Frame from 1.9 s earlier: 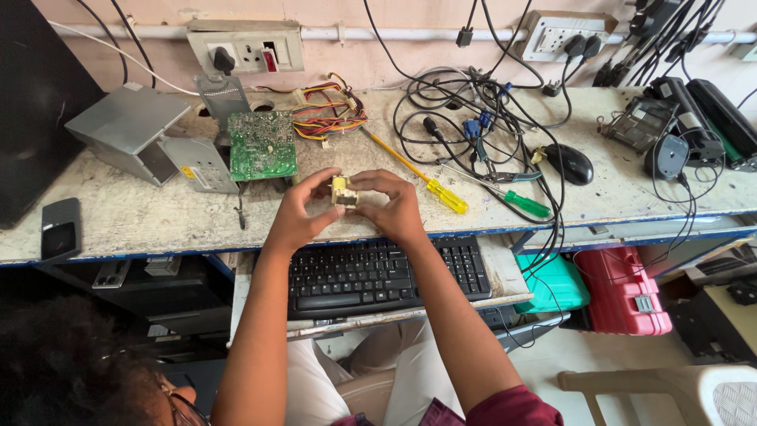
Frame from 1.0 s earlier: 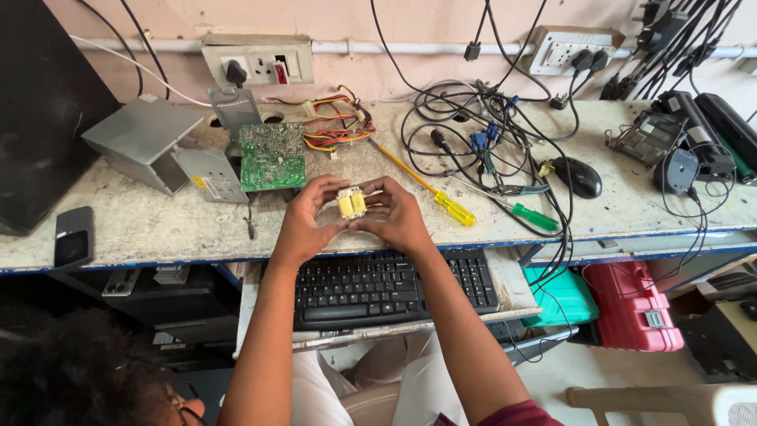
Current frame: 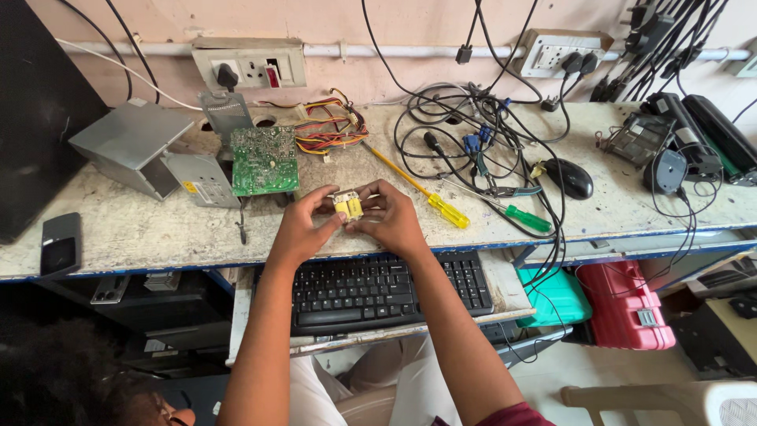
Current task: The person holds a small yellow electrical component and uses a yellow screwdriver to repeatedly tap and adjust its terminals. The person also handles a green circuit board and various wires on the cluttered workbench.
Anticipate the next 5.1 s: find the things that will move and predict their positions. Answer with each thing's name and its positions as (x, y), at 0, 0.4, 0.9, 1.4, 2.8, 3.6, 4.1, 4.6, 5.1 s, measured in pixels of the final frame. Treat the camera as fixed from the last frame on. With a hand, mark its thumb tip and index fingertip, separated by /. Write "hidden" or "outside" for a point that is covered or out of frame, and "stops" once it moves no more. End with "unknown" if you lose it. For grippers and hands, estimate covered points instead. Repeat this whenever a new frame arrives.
long yellow screwdriver: (416, 186) (416, 186) (416, 186) (416, 186) (420, 180) (369, 159) (352, 155) (399, 197) (325, 184)
left hand: (344, 218)/(337, 188) (340, 210)/(337, 190) (344, 212)/(335, 188) (346, 215)/(338, 189) (348, 207)/(342, 189) (297, 193)/(319, 174) (362, 170)/(383, 181) (278, 123)/(276, 127) (311, 181)/(289, 192)
right hand: (350, 228)/(362, 201) (350, 227)/(363, 202) (346, 225)/(364, 202) (360, 200)/(369, 194) (434, 192)/(441, 194) (376, 198)/(404, 219) (381, 206)/(386, 212) (374, 200)/(395, 217) (379, 200)/(395, 213)

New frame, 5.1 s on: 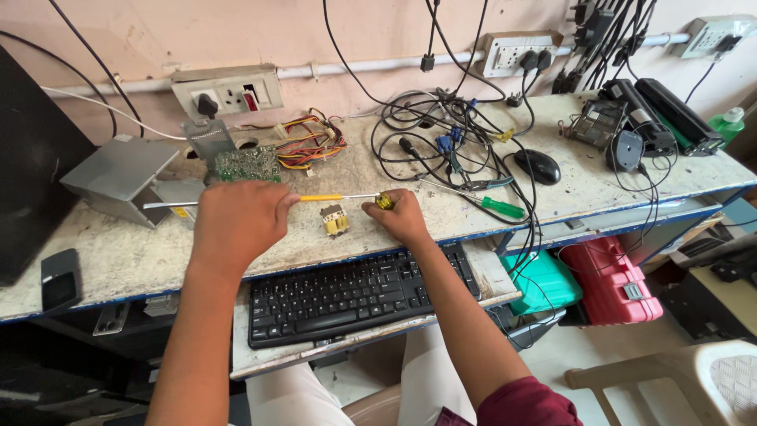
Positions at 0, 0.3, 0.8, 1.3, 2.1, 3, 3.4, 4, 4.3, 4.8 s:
long yellow screwdriver: (310, 198) (304, 202) (303, 196) (304, 196) (317, 192) (316, 210) (334, 202) (344, 201) (349, 203) (365, 147)
left hand: (295, 196)/(276, 208) (287, 198)/(265, 208) (289, 191)/(269, 200) (290, 190)/(270, 199) (306, 189)/(292, 194) (304, 203)/(297, 207) (333, 202)/(315, 202) (338, 207)/(330, 201) (338, 205)/(336, 203) (349, 223)/(336, 191)
right hand: (365, 208)/(382, 219) (363, 209)/(380, 218) (362, 211)/(381, 219) (362, 210)/(380, 218) (357, 221)/(370, 222) (356, 225)/(366, 223) (356, 218)/(366, 221) (358, 216)/(370, 221) (358, 215)/(376, 222) (373, 193)/(391, 214)

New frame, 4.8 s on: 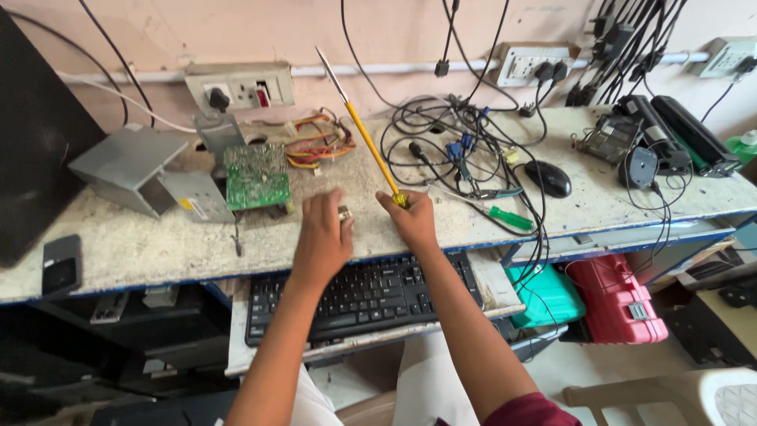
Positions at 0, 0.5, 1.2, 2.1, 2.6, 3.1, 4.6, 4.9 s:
small yellow transformer: (344, 215) (347, 223) (345, 228) (365, 233) stops
long yellow screwdriver: (374, 149) (375, 147) (384, 139) (411, 137) (379, 160) (384, 152) hidden (375, 135)
left hand: (354, 224)/(342, 192) (363, 236)/(352, 210) (360, 248)/(340, 202) (340, 218)/(331, 184) (326, 213)/(332, 186) (360, 247)/(364, 211) (369, 246)/(357, 214) (371, 246)/(362, 208)
right hand: (379, 196)/(396, 218) (380, 193)/(396, 215) (388, 192)/(405, 196) (458, 3)/(451, 6) (397, 37)/(394, 52) (411, 32)/(409, 24) unknown

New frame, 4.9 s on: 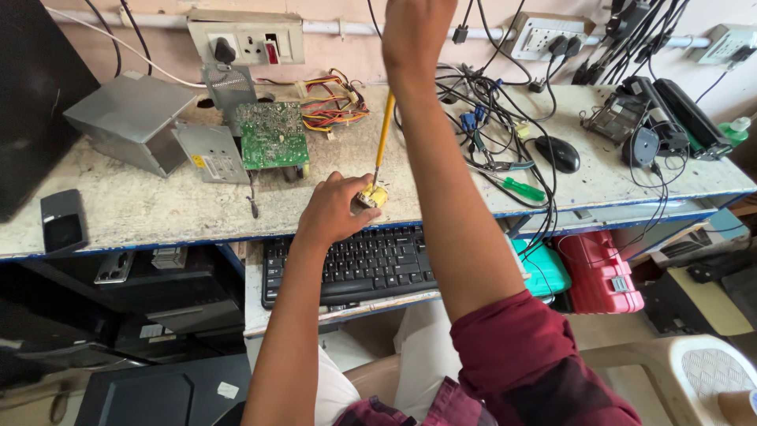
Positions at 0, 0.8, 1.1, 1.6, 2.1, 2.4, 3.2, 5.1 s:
long yellow screwdriver: (390, 101) (393, 77) (397, 84) (486, 175) (381, 85) (426, 115) (478, 211) (449, 190)
right hand: outside/(409, 1) outside outside/(449, 5) (633, 110)/(604, 159) (500, 4)/(492, 58) (546, 27)/(523, 85) (616, 207)/(591, 241) (586, 133)/(549, 190)

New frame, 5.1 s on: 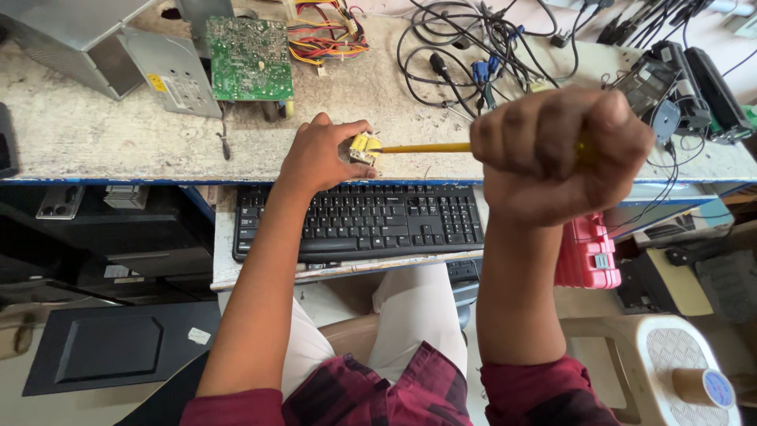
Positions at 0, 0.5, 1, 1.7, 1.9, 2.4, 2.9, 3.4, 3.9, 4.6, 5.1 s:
small yellow transformer: (364, 148) (366, 152) (376, 172) (372, 177) (369, 172) (373, 179) (369, 174) (364, 167) (370, 173) stops
long yellow screwdriver: (455, 147) (424, 80) (400, 32) (408, 36) (428, 36) (451, 60) (486, 110) (448, 79) (319, 71) (464, 57) (461, 60)
left hand: (373, 181)/(369, 128) (374, 183)/(369, 127) (380, 203)/(377, 149) (378, 204)/(372, 156) (380, 199)/(372, 149) (382, 206)/(380, 154) (380, 199)/(371, 151) (377, 193)/(366, 148) (380, 199)/(369, 161) (381, 201)/(370, 154) (381, 202)/(371, 155)

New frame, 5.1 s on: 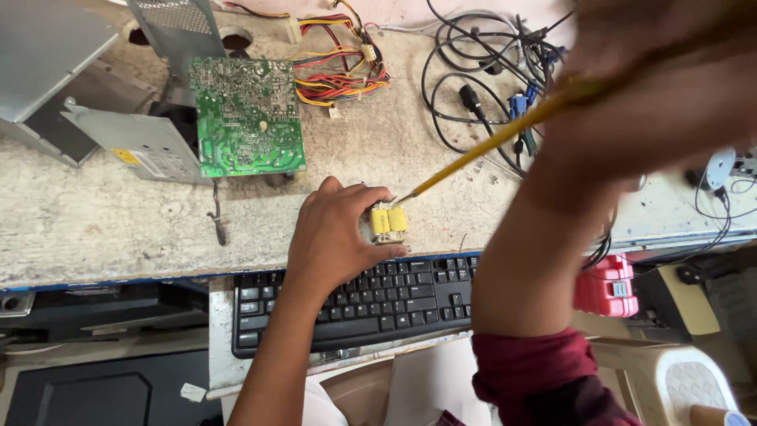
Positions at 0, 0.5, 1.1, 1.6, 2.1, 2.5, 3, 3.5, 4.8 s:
small yellow transformer: (388, 221) (385, 219) (386, 222) (392, 237) (391, 235) (382, 225) (388, 231) (392, 233) (378, 217)
long yellow screwdriver: (520, 124) (531, 116) (473, 100) (479, 128) (475, 102) (510, 133) (399, 102) (416, 99) (462, 337)
right hand: outside/(653, 41) outside/(667, 23) outside outside/(578, 24) outside outside/(677, 1) outside/(472, 9) outside/(507, 20) (559, 421)/outside

